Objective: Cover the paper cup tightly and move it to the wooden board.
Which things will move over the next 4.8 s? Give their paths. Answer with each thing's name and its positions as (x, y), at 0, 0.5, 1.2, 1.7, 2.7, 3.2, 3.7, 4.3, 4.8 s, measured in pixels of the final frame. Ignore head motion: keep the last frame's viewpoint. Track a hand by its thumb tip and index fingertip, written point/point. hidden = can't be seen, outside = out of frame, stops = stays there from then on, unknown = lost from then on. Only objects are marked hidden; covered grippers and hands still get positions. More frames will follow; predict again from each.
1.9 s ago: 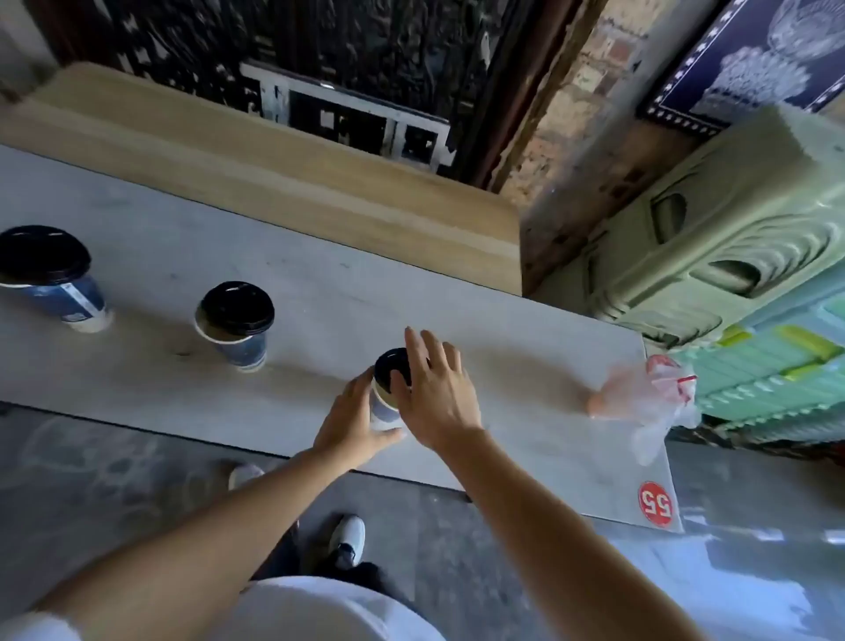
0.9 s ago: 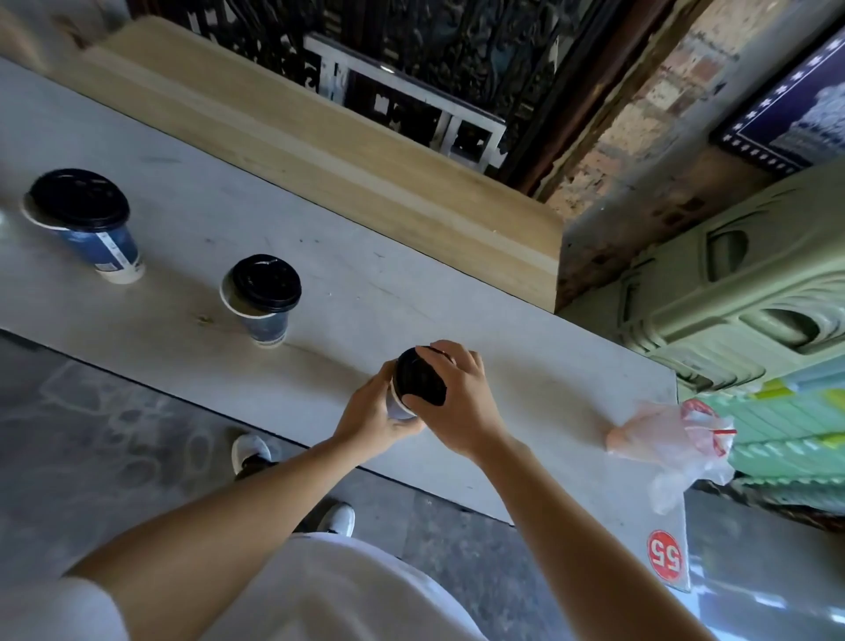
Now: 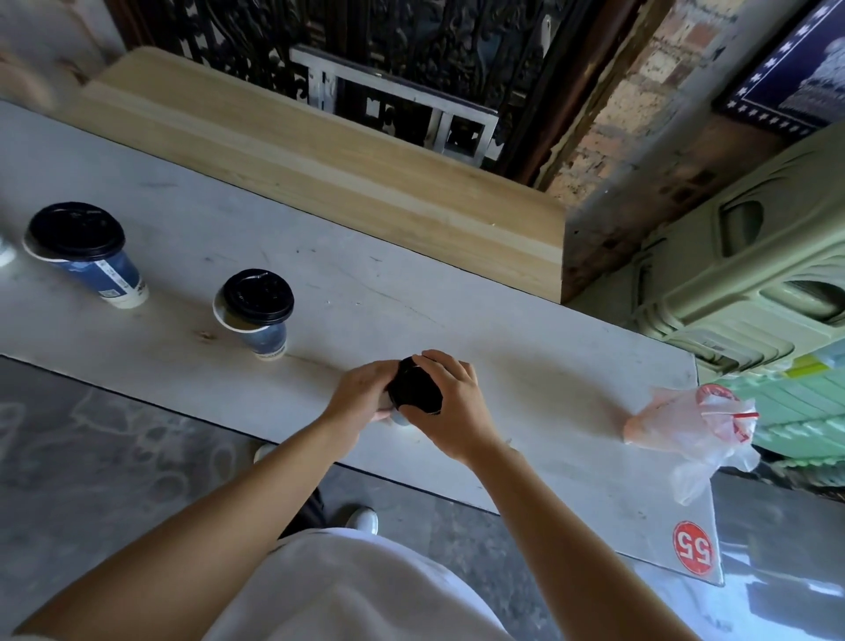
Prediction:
blue paper cup: (400, 415) (412, 418) (410, 419) (418, 417) (413, 405) (409, 414) (400, 411) (409, 410) (416, 407)
left hand: (396, 370)/(405, 369) (394, 362)/(405, 369) (397, 359)/(418, 366) (404, 360)/(400, 382) (392, 359)/(416, 352) (400, 346)/(400, 373) (389, 350)/(395, 367) (383, 362)/(392, 374) (394, 355)/(400, 366)
right hand: (406, 403)/(415, 354) (451, 386)/(437, 382) (453, 387)/(438, 384) (463, 391)/(445, 381) (452, 381)/(440, 378) (452, 374)/(430, 379) (444, 366)/(419, 368) (450, 378)/(430, 370) (458, 371)/(435, 368)

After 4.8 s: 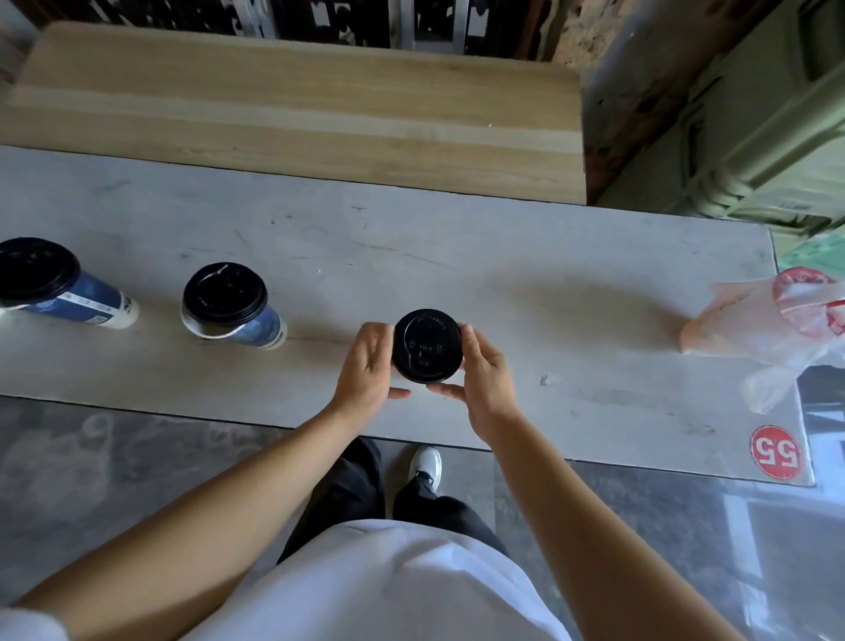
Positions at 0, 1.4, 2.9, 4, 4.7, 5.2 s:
blue paper cup: (424, 375) (389, 344) (421, 224) (432, 193) (422, 186) (420, 158)
black plastic cup lid: (428, 346) (399, 326) (434, 141) (391, 120) (355, 145) (411, 212)
left hand: (387, 324)/(398, 334) (368, 305)/(393, 315) (398, 324)/(366, 304) (398, 324)/(370, 301) (404, 323)/(372, 297) (406, 322)/(373, 298)
right hand: (463, 326)/(436, 328) (412, 354)/(383, 302) (417, 189)/(428, 125) (396, 149)/(402, 193) (400, 191)/(413, 183) (444, 167)/(397, 168)

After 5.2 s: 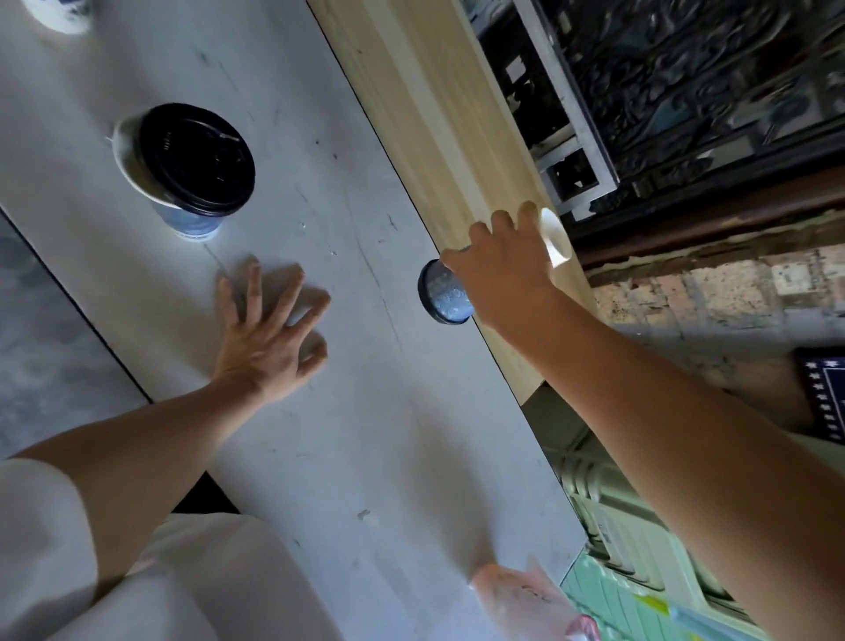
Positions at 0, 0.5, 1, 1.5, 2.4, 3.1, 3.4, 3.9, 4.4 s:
blue paper cup: (486, 271) (460, 287) (456, 305) (458, 305) (454, 311) (455, 309) (463, 310) (454, 337) (471, 319)
black plastic cup lid: (433, 293) (412, 308) (420, 328) (425, 323) (423, 328) (419, 327) (421, 320) (424, 289) (516, 289)
right hand: (494, 301)/(462, 253) (473, 294)/(456, 260) (472, 311)/(455, 271) (471, 321)/(463, 267) (470, 326)/(460, 273) (469, 320)/(462, 275) (485, 313)/(472, 281) (439, 361)/(454, 317) (451, 342)/(474, 311)

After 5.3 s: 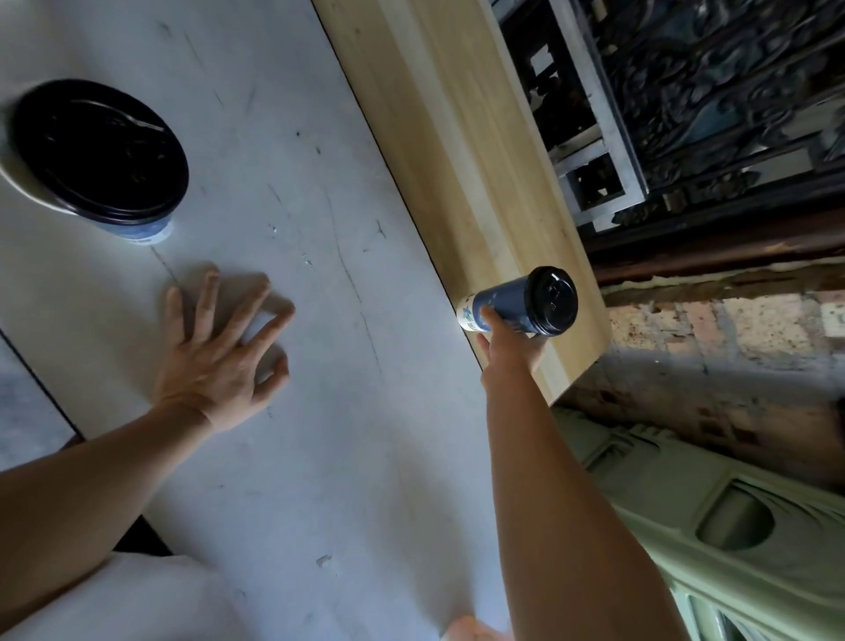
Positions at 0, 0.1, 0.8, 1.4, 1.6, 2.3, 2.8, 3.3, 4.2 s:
black plastic cup lid: (552, 300) (552, 299) (539, 302) (529, 294) stops
blue paper cup: (132, 227) (132, 227) (132, 227) (132, 227) (132, 227) (132, 227) (132, 227) (132, 227) (139, 198)
black plastic cup lid: (102, 151) (102, 151) (102, 151) (102, 151) (102, 151) (102, 151) (102, 151) (102, 151) (101, 61)
left hand: (279, 359)/(282, 304) (279, 359)/(282, 304) (279, 362)/(282, 304) (281, 363)/(283, 305) (282, 364)/(283, 305) (187, 386)/(229, 331) outside/(60, 259) (15, 191)/(100, 128) (62, 229)/(150, 152)
right hand: (478, 306)/(525, 304) (478, 305)/(525, 304) (466, 303)/(508, 303) (476, 317)/(492, 317) (478, 334)/(486, 331) (230, 462)/(281, 405) (138, 367)/(192, 352) (189, 295)/(207, 285) (31, 96)/(192, 21)

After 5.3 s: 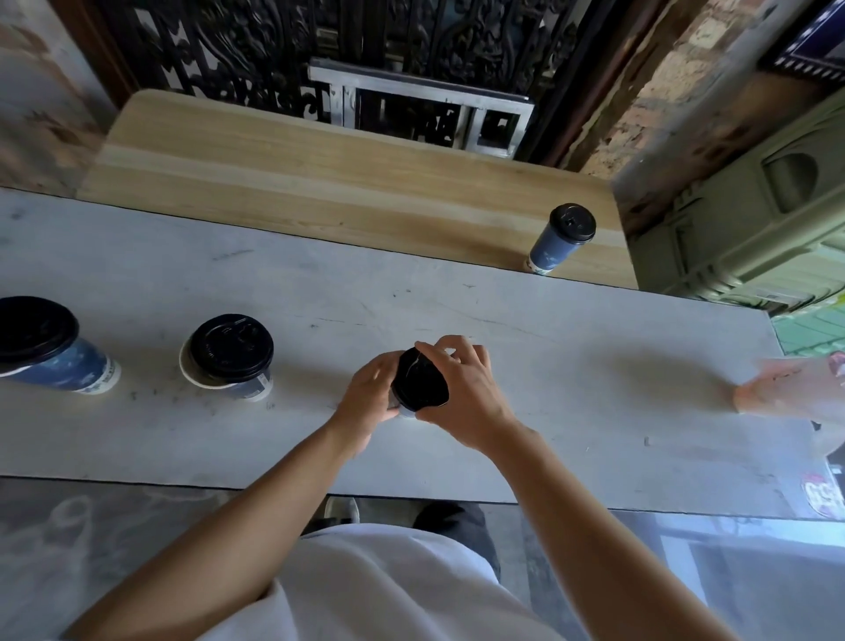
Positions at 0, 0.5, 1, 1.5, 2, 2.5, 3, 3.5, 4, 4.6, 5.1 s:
blue paper cup: (407, 407) (419, 411) (416, 406) (417, 404) (416, 406) (413, 399) (416, 409) (420, 405) (425, 407) (478, 384) (502, 359)
black plastic cup lid: (421, 379) (426, 381) (426, 372) (426, 374) (425, 372) (422, 366) (424, 378) (426, 378) (429, 377) (457, 342) (466, 324)
left hand: (402, 356)/(414, 359) (391, 358)/(408, 364) (393, 350)/(414, 349) (387, 354)/(394, 370) (391, 350)/(406, 351) (388, 352)/(406, 345) (395, 349)/(398, 365) (397, 347)/(428, 342) (396, 353)/(426, 346) (446, 341)/(460, 342) (441, 364)/(422, 363)
right hand: (417, 407)/(418, 342) (458, 371)/(441, 373) (455, 365)/(438, 364) (457, 362)/(437, 361) (459, 364)/(438, 362) (454, 368)/(440, 365) (460, 367)/(439, 366) (455, 370)/(442, 350) (456, 382)/(434, 353) (478, 390)/(470, 333) (491, 357)/(490, 332)

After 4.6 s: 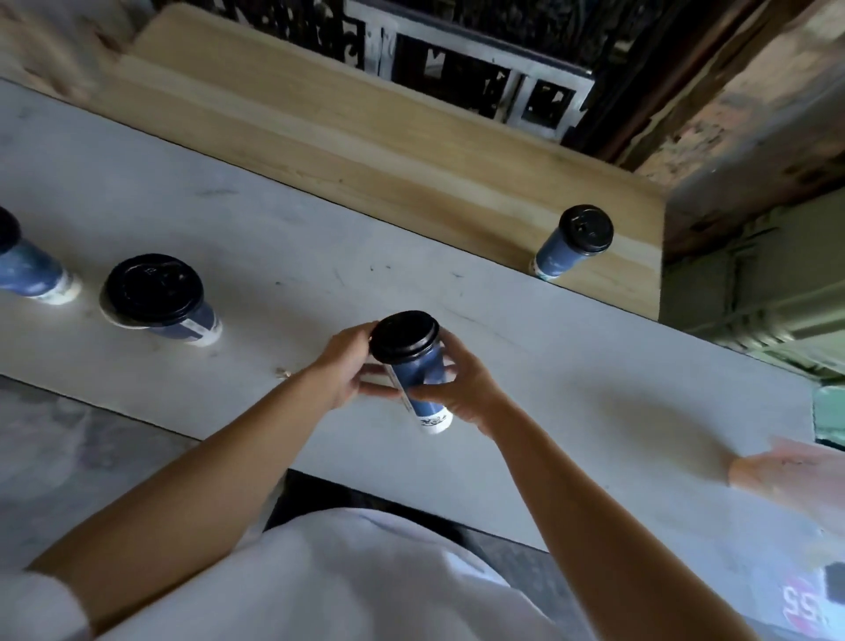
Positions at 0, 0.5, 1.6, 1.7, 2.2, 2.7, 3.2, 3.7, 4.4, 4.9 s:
blue paper cup: (421, 385) (462, 364) (488, 229) (498, 232) (513, 242) stops
black plastic cup lid: (404, 336) (427, 317) (452, 275) (462, 278) (482, 281) (485, 286) (479, 286) (482, 291) (481, 287) (477, 283)
left hand: (390, 331)/(406, 336) (390, 354)/(374, 347) (402, 389)/(370, 364) stops
right hand: (409, 393)/(424, 328) (442, 359)/(455, 332) (505, 254)/(468, 233) (515, 254)/(477, 233) (525, 249)/(495, 233) (520, 246)/(493, 240) (516, 247)/(487, 241) (520, 248)/(491, 243) (521, 244)/(487, 235) (522, 247)/(481, 238)

